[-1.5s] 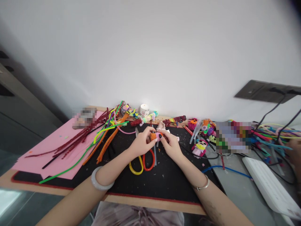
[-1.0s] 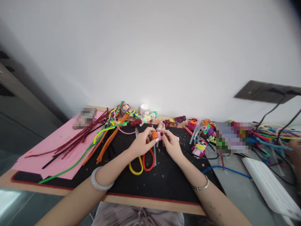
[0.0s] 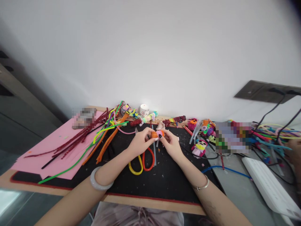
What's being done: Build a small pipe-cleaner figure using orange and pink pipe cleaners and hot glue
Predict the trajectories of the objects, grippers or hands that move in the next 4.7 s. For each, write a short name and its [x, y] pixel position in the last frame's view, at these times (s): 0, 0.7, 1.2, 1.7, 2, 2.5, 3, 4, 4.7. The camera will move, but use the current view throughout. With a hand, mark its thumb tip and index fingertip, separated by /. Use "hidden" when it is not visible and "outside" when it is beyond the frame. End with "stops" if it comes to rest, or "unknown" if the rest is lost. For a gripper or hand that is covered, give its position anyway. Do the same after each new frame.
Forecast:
left hand: [157, 139]/[155, 134] [157, 139]/[156, 132] [156, 138]/[158, 137] [155, 138]/[157, 139] [152, 134]/[156, 132] [143, 133]/[147, 129] [141, 132]/[145, 129] [140, 128]/[140, 126] [139, 128]/[142, 124]

